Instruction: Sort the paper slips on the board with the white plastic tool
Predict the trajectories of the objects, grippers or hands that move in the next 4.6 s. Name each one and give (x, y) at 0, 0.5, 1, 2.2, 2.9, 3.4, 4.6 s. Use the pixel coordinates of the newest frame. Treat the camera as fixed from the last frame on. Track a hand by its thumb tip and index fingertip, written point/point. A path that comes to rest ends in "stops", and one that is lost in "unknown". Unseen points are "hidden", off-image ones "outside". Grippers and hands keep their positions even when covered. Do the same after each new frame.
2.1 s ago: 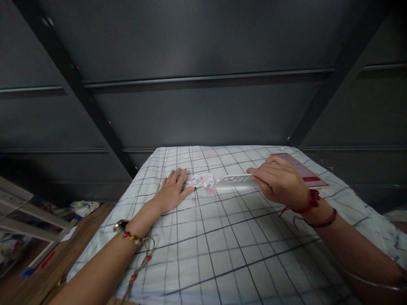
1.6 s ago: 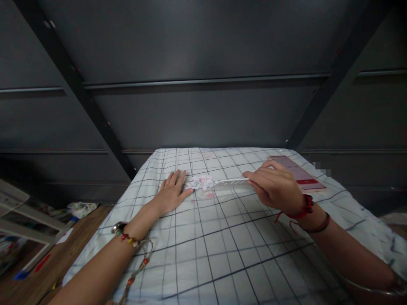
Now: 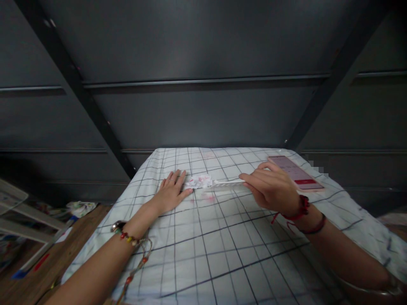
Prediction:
white slotted plastic tool: (229, 186) (219, 197) (223, 201) (226, 206) (216, 252) (210, 259) (228, 273)
small bunch of pink paper slips: (209, 197) (209, 201) (214, 210) (215, 213) (212, 237) (210, 243) hidden
right hand: (248, 182)/(241, 183) (243, 189)/(233, 192) (245, 192)/(234, 195) (242, 193)/(241, 198) (243, 245)/(241, 246) (249, 272)/(236, 268) (269, 282)/(257, 269)

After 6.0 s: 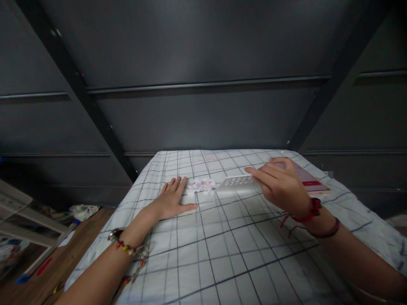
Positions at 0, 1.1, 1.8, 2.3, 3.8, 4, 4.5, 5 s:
white slotted plastic tool: (238, 185) (238, 189) (239, 195) (239, 194) (242, 203) (240, 200) (241, 209) (272, 266)
white paper slip: (207, 192) (210, 197) (212, 206) (212, 209) (219, 225) (219, 226) (218, 232) (234, 281)
right hand: (259, 174)/(246, 172) (260, 180)/(245, 179) (262, 185)/(247, 185) (264, 185)/(250, 185) (262, 189)/(253, 190) (260, 190)/(251, 189) (260, 194)/(251, 195) (310, 254)/(290, 250)

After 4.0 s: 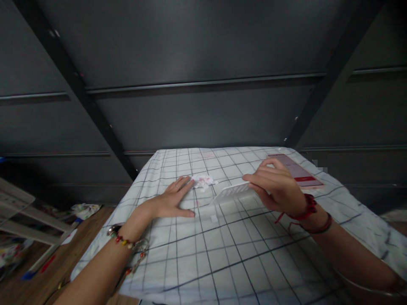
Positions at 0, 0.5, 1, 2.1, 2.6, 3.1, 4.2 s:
white slotted plastic tool: (234, 194) (235, 202) (261, 252) (250, 191) (235, 182) (235, 185) (230, 193)
white paper slip: (214, 219) (214, 224) (227, 266) hidden hidden hidden hidden
right hand: (253, 184)/(245, 184) (253, 188)/(245, 189) (294, 240)/(278, 237) (269, 185)/(262, 184) (252, 175)/(246, 174) (253, 179)/(246, 179) (253, 187)/(244, 188)

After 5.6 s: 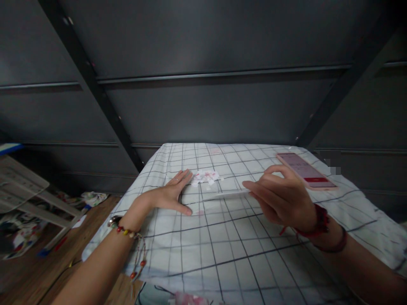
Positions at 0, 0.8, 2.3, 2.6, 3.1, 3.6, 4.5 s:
white slotted plastic tool: (228, 196) (229, 199) outside outside outside outside hidden
right hand: (259, 192)/(244, 188) (253, 190)/(244, 189) outside outside outside unknown

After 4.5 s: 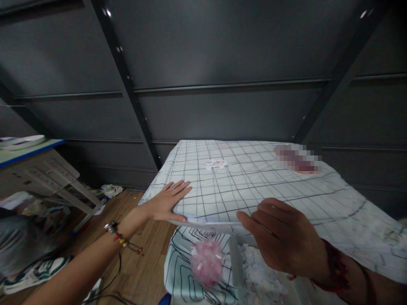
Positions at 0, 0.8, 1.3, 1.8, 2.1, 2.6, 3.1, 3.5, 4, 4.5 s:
white slotted plastic tool: (221, 225) (239, 152) (237, 152) (240, 152) (241, 153) (242, 155) (241, 152) stops
left hand: (186, 225)/(193, 189) (211, 166)/(205, 154) (213, 161)/(205, 151) (213, 161)/(205, 152) unknown
right hand: (256, 227)/(236, 222) (252, 147)/(247, 147) (249, 149)/(244, 146) (254, 148)/(248, 145) stops

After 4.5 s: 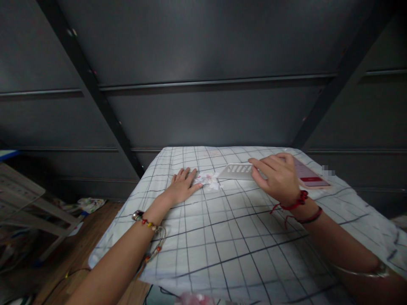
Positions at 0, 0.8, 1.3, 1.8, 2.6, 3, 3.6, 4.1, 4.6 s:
white slotted plastic tool: (237, 172) (234, 174) (234, 173) (233, 173) (235, 173) (234, 176) (231, 179) (235, 180) (239, 180)
small bunch of white paper slips: (214, 186) (214, 186) (214, 186) (214, 186) (214, 186) (214, 187) (215, 192) (216, 194) (217, 197)
right hand: (253, 166)/(249, 163) (249, 169)/(244, 166) (249, 168)/(244, 165) (248, 168)/(244, 165) (251, 167)/(248, 164) (250, 168)/(246, 166) (247, 173)/(242, 172) (250, 172)/(244, 171) (256, 170)/(253, 171)

